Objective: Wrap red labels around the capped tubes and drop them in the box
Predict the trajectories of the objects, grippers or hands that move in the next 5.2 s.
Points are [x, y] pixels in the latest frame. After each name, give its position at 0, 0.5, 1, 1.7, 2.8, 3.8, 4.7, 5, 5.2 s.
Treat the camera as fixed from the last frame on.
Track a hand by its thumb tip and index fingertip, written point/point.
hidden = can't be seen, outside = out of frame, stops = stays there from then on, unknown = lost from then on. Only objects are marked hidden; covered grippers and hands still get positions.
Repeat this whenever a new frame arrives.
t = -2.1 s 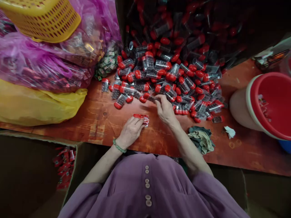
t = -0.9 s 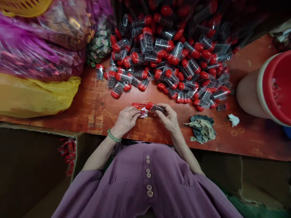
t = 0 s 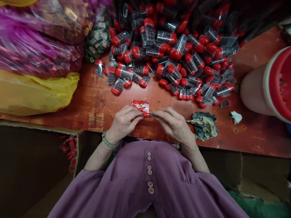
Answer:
clear tube with red cap: [152, 114] [151, 116] [153, 114] [158, 106] [155, 108] [152, 103] [151, 105] [151, 104] [154, 105]
red printed label sleeve: [141, 113] [141, 115] [142, 113] [147, 103] [143, 103] [139, 96] [144, 96] [144, 94] [149, 95]
left hand: [143, 116]/[144, 114] [144, 119]/[146, 115] [147, 116]/[146, 116] [143, 105]/[144, 99] [147, 107]/[149, 105] [147, 97]/[148, 104] [145, 96]/[147, 102] [149, 98]/[149, 105] [154, 101]/[153, 104]
right hand: [158, 119]/[150, 113] [154, 119]/[146, 116] [150, 119]/[146, 110] [156, 109]/[155, 102] [154, 110]/[152, 103] [149, 105]/[149, 99] [152, 107]/[149, 98] [151, 106]/[149, 98] [153, 109]/[156, 99]

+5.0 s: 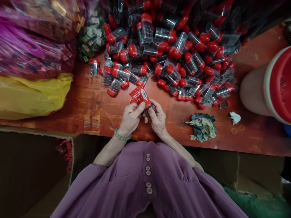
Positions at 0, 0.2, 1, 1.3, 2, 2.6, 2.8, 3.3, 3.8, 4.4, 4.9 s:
clear tube with red cap: [149, 107] [152, 107] [151, 105] [149, 107] [149, 111] [146, 112] [146, 110] [146, 109] [144, 112] [141, 117] [53, 146]
red printed label sleeve: [141, 97] [147, 98] [144, 98] [141, 100] [146, 101] [146, 102] [144, 101] [145, 102] [143, 108] [141, 115] [40, 148]
left hand: [146, 102]/[147, 108] [152, 105]/[151, 107] [152, 104]/[151, 105] [152, 105]/[149, 105] [151, 112]/[151, 115] [148, 110]/[150, 112] [145, 109]/[149, 109] [149, 111]/[150, 111] [145, 110]/[149, 111] [144, 120]/[147, 116] [51, 143]/[53, 146]
right hand: [149, 109]/[147, 100] [151, 112]/[154, 101] [150, 110]/[151, 98] [146, 113]/[147, 101] [149, 118]/[150, 100] [148, 118]/[148, 102] [145, 116]/[147, 99] [145, 117]/[148, 99] [144, 124]/[146, 103] [141, 128]/[141, 113] [125, 137]/[121, 124]

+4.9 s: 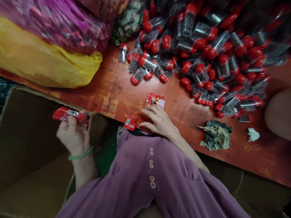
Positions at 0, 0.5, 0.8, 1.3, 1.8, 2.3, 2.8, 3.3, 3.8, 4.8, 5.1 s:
clear tube with red cap: [191, 71] [191, 71] [191, 71] [191, 71] [191, 71] [191, 71] [191, 71] [191, 71] [217, 70] [166, 122] [169, 122]
red printed label sleeve: [132, 123] [131, 124] [132, 120] [146, 118] [151, 118] [154, 114] [154, 126] [156, 120] [153, 109] [156, 121] [155, 120]
left hand: [75, 114]/[76, 116] [73, 126]/[51, 120] [134, 127]/[131, 113] [144, 115]/[142, 119] [151, 116]/[148, 117] [152, 112]/[145, 116] [160, 123]/[153, 126] [161, 120]/[159, 123] [156, 114]/[152, 115] [156, 120]/[157, 121] [157, 122]/[157, 122]
right hand: [140, 125]/[138, 112] [133, 126]/[130, 123] [135, 121]/[134, 125] [148, 120]/[146, 116] [153, 117]/[151, 114] [158, 114]/[158, 116] [158, 118]/[158, 122] [188, 90]/[185, 90] [206, 70]/[205, 68] [164, 124]/[159, 118] [165, 123]/[158, 118]

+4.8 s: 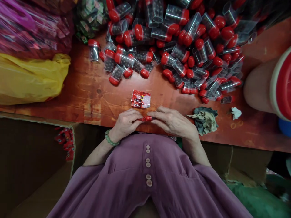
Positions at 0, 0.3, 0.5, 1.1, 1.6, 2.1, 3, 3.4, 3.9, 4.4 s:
clear tube with red cap: [154, 119] [156, 118] [155, 120] [152, 112] [151, 113] [149, 109] [144, 107] [141, 104] [140, 104] [138, 104]
red printed label sleeve: [144, 119] [142, 119] [142, 121] [138, 114] [137, 111] [138, 104] [132, 100] [129, 96] [128, 94] [124, 94]
left hand: [143, 118]/[144, 120] [145, 120]/[145, 121] [146, 122]/[145, 122] [143, 118]/[144, 118] [144, 115]/[143, 114] [145, 110]/[143, 110] [138, 107]/[140, 106] [138, 104]/[137, 103] [135, 101]/[136, 102] [134, 100]/[135, 98]
right hand: [151, 121]/[146, 116] [152, 121]/[145, 116] [152, 122]/[144, 118] [149, 116]/[143, 111] [147, 115]/[143, 107] [147, 110]/[144, 103] [140, 112]/[139, 99] [139, 109]/[137, 99] [140, 110]/[139, 100] [137, 109]/[137, 102]

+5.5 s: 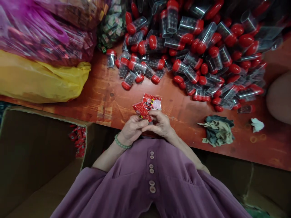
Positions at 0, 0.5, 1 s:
clear tube with red cap: [146, 117] [113, 127] hidden
red printed label sleeve: [142, 112] [105, 124] hidden
left hand: [148, 121]/[152, 118] [118, 130]/[119, 125] [108, 121]/[102, 111]
right hand: [141, 129]/[146, 117] [138, 137]/[140, 123] [155, 110]/[151, 106]

